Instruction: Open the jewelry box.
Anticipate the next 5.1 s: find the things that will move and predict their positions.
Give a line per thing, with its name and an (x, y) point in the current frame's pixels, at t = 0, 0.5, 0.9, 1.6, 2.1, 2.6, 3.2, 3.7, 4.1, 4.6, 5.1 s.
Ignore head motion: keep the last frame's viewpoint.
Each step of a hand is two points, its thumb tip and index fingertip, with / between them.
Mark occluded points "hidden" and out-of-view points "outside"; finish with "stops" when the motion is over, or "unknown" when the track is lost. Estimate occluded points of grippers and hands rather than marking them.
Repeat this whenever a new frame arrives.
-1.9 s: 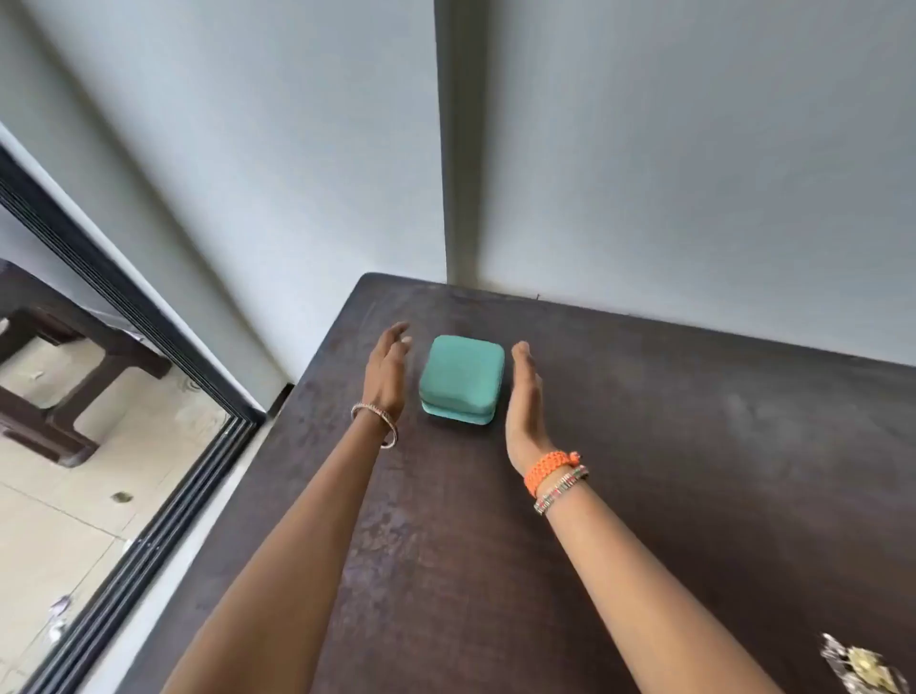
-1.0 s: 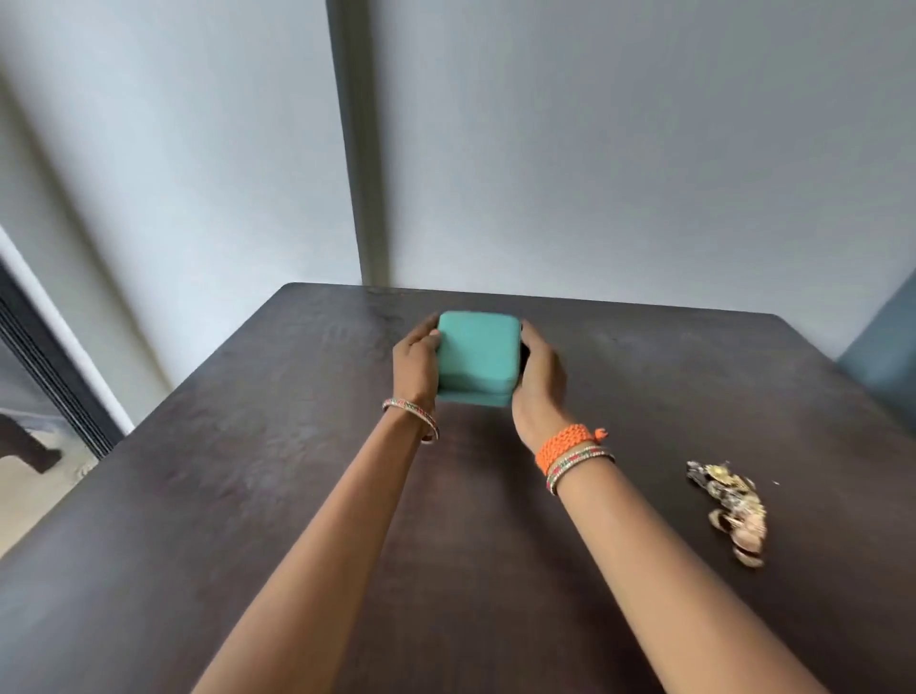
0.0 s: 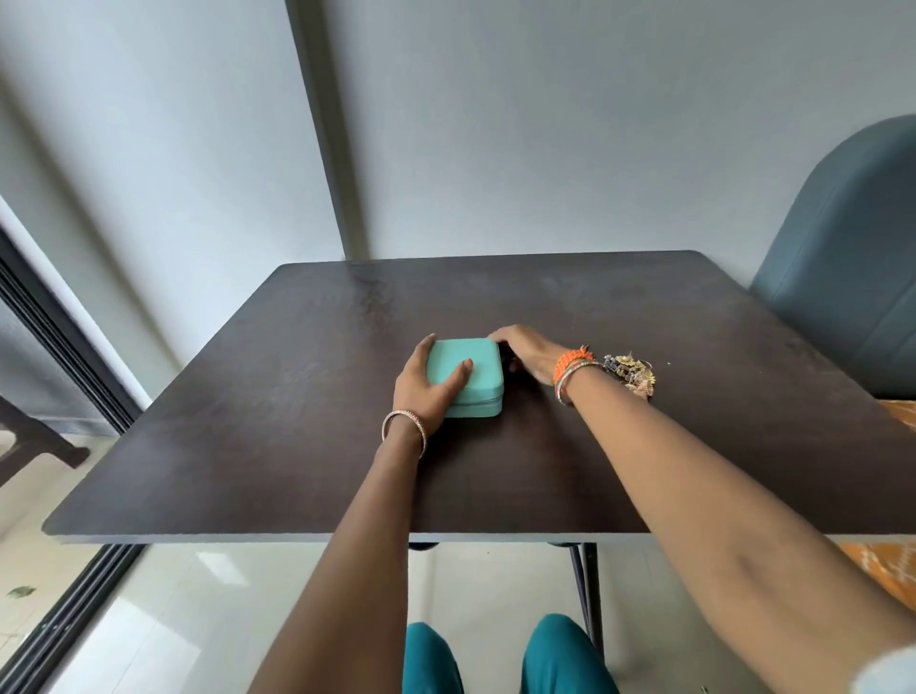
teal jewelry box: (467, 376) (466, 377) (466, 380) (467, 380) (455, 387) (457, 388) (459, 382) (457, 388) (454, 385) (422, 381) (428, 362)
left hand: (468, 364)/(436, 337) (467, 363)/(435, 336) (467, 365)/(435, 338) (431, 346)/(444, 360) (444, 419)/(424, 426) (405, 399)/(397, 406) (417, 357)/(427, 358) (433, 422)/(399, 349) (437, 396)/(419, 366) (383, 383)/(394, 377) (368, 324)/(390, 362)
right hand: (497, 349)/(480, 353) (511, 350)/(498, 358) (512, 401)/(514, 404) (435, 427)/(444, 429) (454, 387)/(451, 366) (469, 405)/(459, 372) (463, 402)/(455, 370) (462, 402)/(462, 362) (462, 406)/(466, 345) (424, 304)/(453, 347) (427, 296)/(446, 323)

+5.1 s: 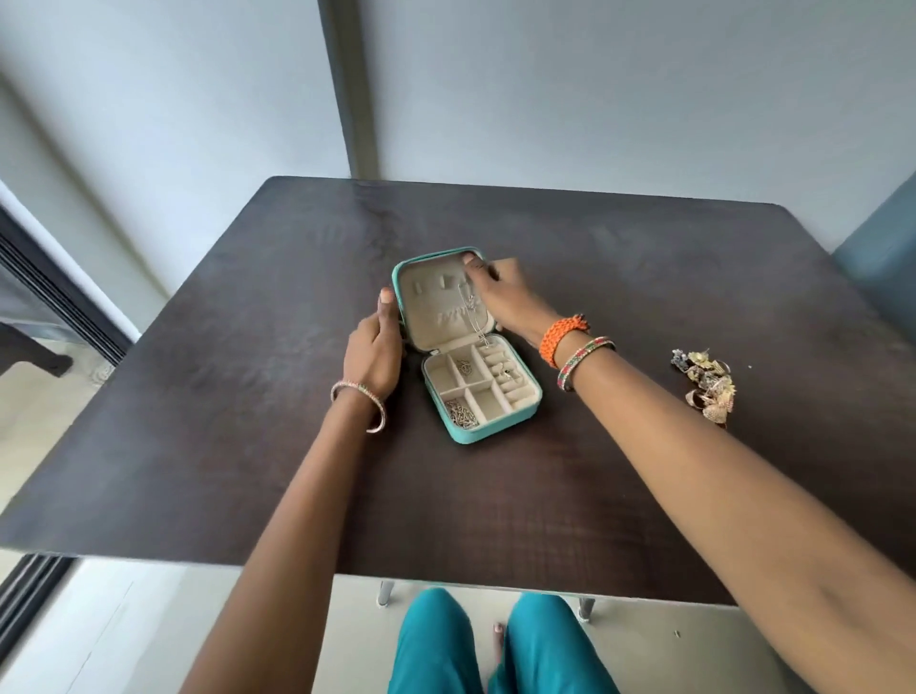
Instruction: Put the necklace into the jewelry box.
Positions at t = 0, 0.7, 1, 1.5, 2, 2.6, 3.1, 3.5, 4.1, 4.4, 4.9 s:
teal jewelry box: (468, 358) (463, 381) stops
short plain silver chain: (467, 368) (464, 366) (462, 364) (460, 363) (474, 352) (577, 302) (660, 388) (693, 449) (627, 402) (622, 401) (619, 412)
left hand: (386, 289)/(411, 334) (391, 337)/(379, 310) (394, 337)/(379, 314) (423, 358)/(402, 330) (392, 351)/(401, 349) (547, 346)/(571, 360) (619, 432)/(625, 438) (670, 341)/(689, 351) (545, 294)/(567, 313) (532, 291)/(533, 300) (562, 317)/(576, 313)
right hand: (465, 256)/(488, 297) (459, 361)/(455, 356) (477, 360)/(473, 335) (478, 360)/(464, 363) (478, 330)/(477, 329) (610, 211)/(606, 215) (712, 262)/(717, 274) (678, 315)/(669, 317) (650, 448)/(648, 449) (681, 443)/(677, 454) (656, 467)/(672, 492)

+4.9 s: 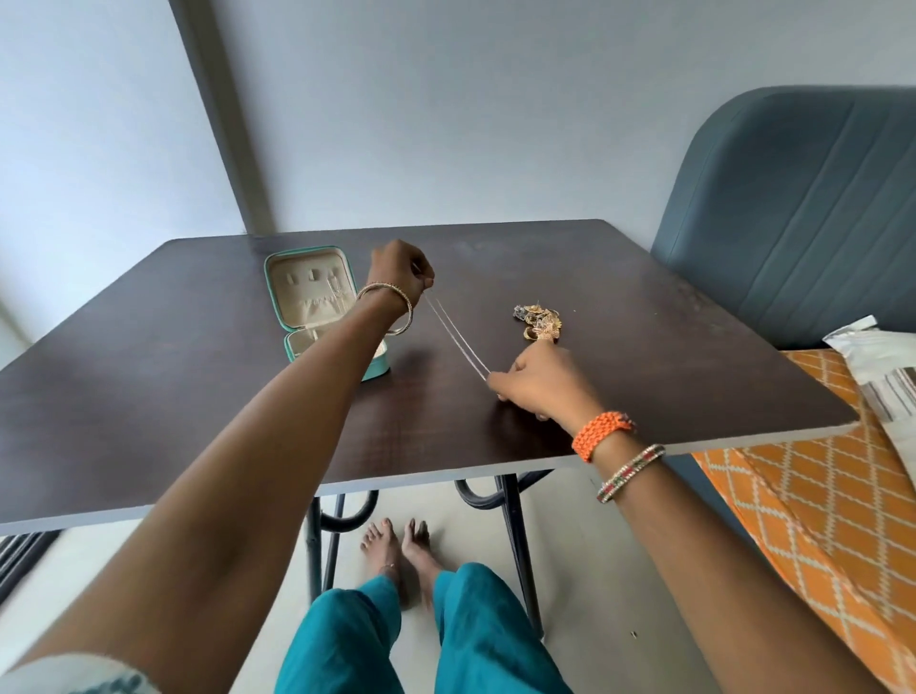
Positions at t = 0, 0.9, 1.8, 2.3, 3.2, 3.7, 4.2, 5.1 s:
short plain silver chain: (458, 338) (459, 347) (464, 346) (482, 352) stops
long silver necklace with oval pendant: (312, 369) (312, 369) (312, 369) (312, 369) (314, 366) (315, 363) (306, 339) (334, 196)
left hand: (414, 285)/(426, 282) (428, 303)/(437, 300) (431, 304)/(438, 302) (462, 304)/(466, 303) (370, 234)/(385, 258) (281, 337)/(276, 325) (286, 341)/(287, 335) (270, 214)/(270, 239)
right hand: (494, 376)/(514, 398) (479, 389)/(470, 351) (494, 375)/(476, 364) (514, 379)/(494, 378) (442, 310)/(425, 301) (305, 357)/(308, 350) (309, 337)/(306, 343) (353, 132)/(350, 134)

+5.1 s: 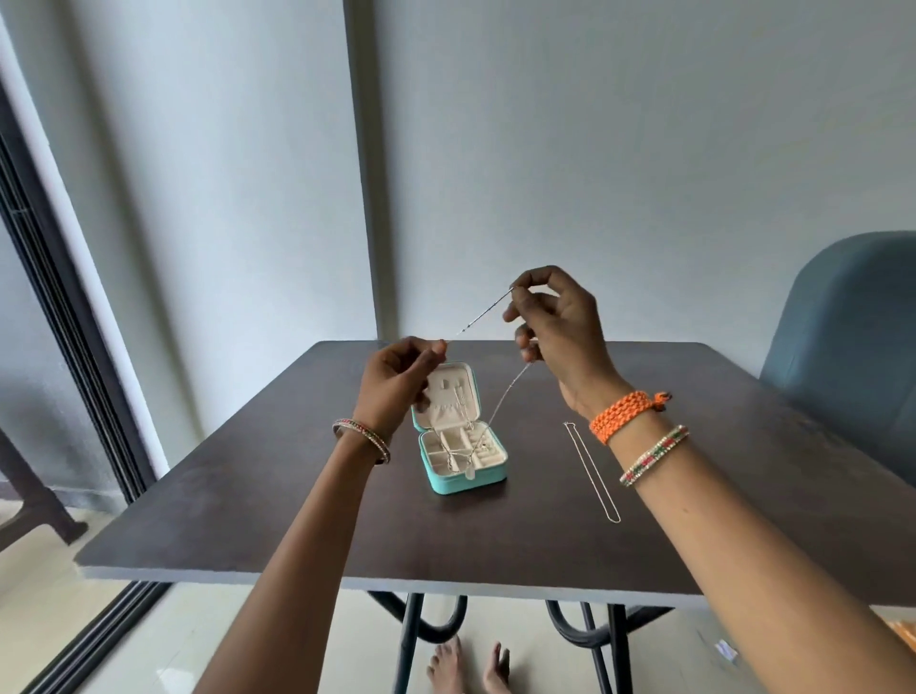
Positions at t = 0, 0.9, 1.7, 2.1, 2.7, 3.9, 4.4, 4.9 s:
long silver necklace with oval pendant: (497, 336) (523, 342) (569, 347) (582, 370) (603, 395) (552, 397) (566, 397) (561, 418)
left hand: (441, 343)/(439, 363) (458, 332)/(479, 344) (569, 383)/(587, 398) (543, 436)/(566, 446) (520, 456)/(524, 455) (445, 406)/(455, 409) (481, 440)/(485, 441) (478, 452)/(475, 454)
right hand: (517, 293)/(516, 295) (550, 272)/(535, 270) (563, 220)/(568, 230) (639, 263)/(620, 262) (706, 317)/(687, 315) (681, 398)/(650, 378) (648, 322)/(643, 325) (640, 362)/(642, 358)

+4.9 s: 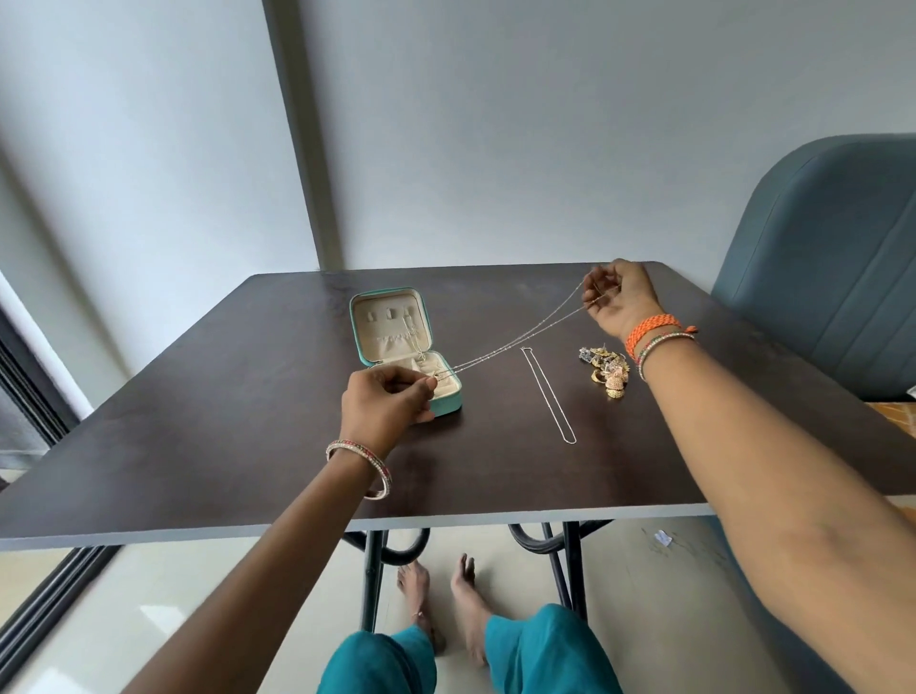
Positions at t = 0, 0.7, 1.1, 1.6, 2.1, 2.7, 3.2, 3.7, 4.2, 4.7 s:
long silver necklace with oval pendant: (515, 341) (482, 335) (500, 354) (530, 369) (514, 363) (500, 371) (501, 376) stops
left hand: (428, 383)/(425, 385) (378, 372)/(385, 361) (407, 402)/(425, 394) (487, 467)/(493, 469) (511, 473)/(520, 460) (529, 451)/(531, 442) (515, 429)/(532, 432) (461, 346)/(479, 348) (387, 375)/(367, 342) (381, 376)/(375, 345)
right hand: (598, 280)/(600, 274) (568, 276)/(565, 282) (576, 278)/(572, 270) (560, 282)/(548, 273) (507, 286)/(501, 284) (478, 305)/(478, 302) (479, 311)/(481, 310) (474, 277)/(462, 275) (446, 348)/(427, 359) (445, 368)/(438, 374)

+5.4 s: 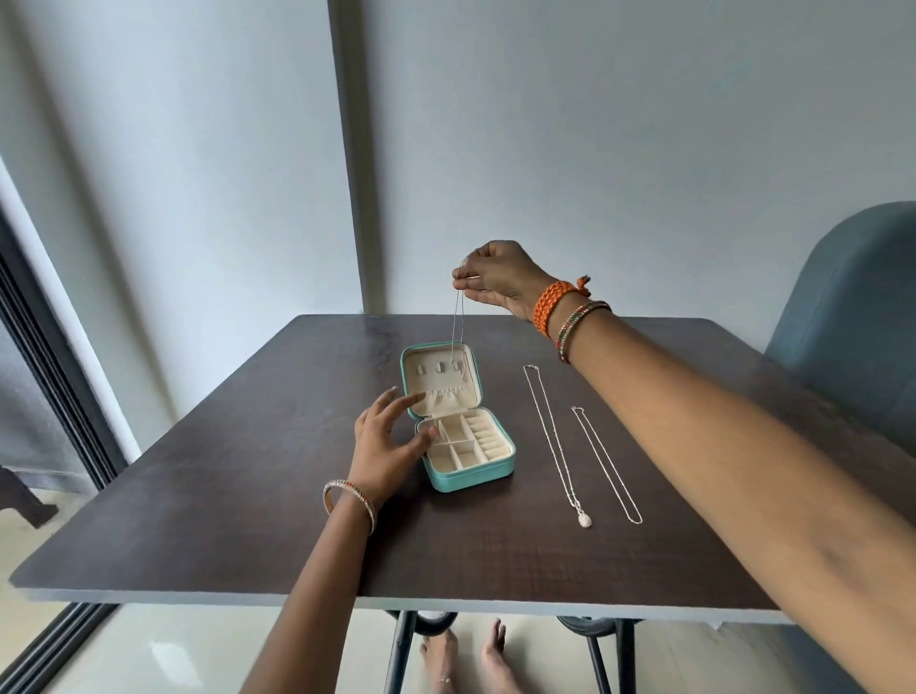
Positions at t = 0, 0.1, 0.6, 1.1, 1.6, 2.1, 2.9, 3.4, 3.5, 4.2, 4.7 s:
teal jewelry box: (457, 425) (457, 425) (457, 425) (457, 425) (457, 425) (457, 425) (457, 425) (456, 419) (455, 419) (499, 454) (499, 454)
thin silver necklace with small pendant: (458, 332) (459, 318) (451, 293) (485, 429) (523, 407) (526, 413) (537, 399) (515, 423) (516, 424) (572, 410) (627, 564)
left hand: (434, 429)/(425, 395) (434, 429)/(425, 395) (419, 408)/(417, 393) (501, 333)/(532, 362) (441, 382)/(438, 406) (457, 371)/(446, 388) (490, 343)/(492, 342) (493, 374)/(507, 383) (494, 374)/(506, 382) (571, 294)/(581, 288) (579, 431)/(608, 442)
right hand: (464, 264)/(466, 265) (462, 250)/(465, 250) (468, 211)/(469, 213) (513, 314)/(516, 317) (603, 418)/(597, 415) (629, 431)/(592, 442) (576, 455)/(578, 460) (525, 477)/(526, 459) (528, 474)/(529, 459) (625, 410)/(632, 401) (583, 448)/(575, 446)

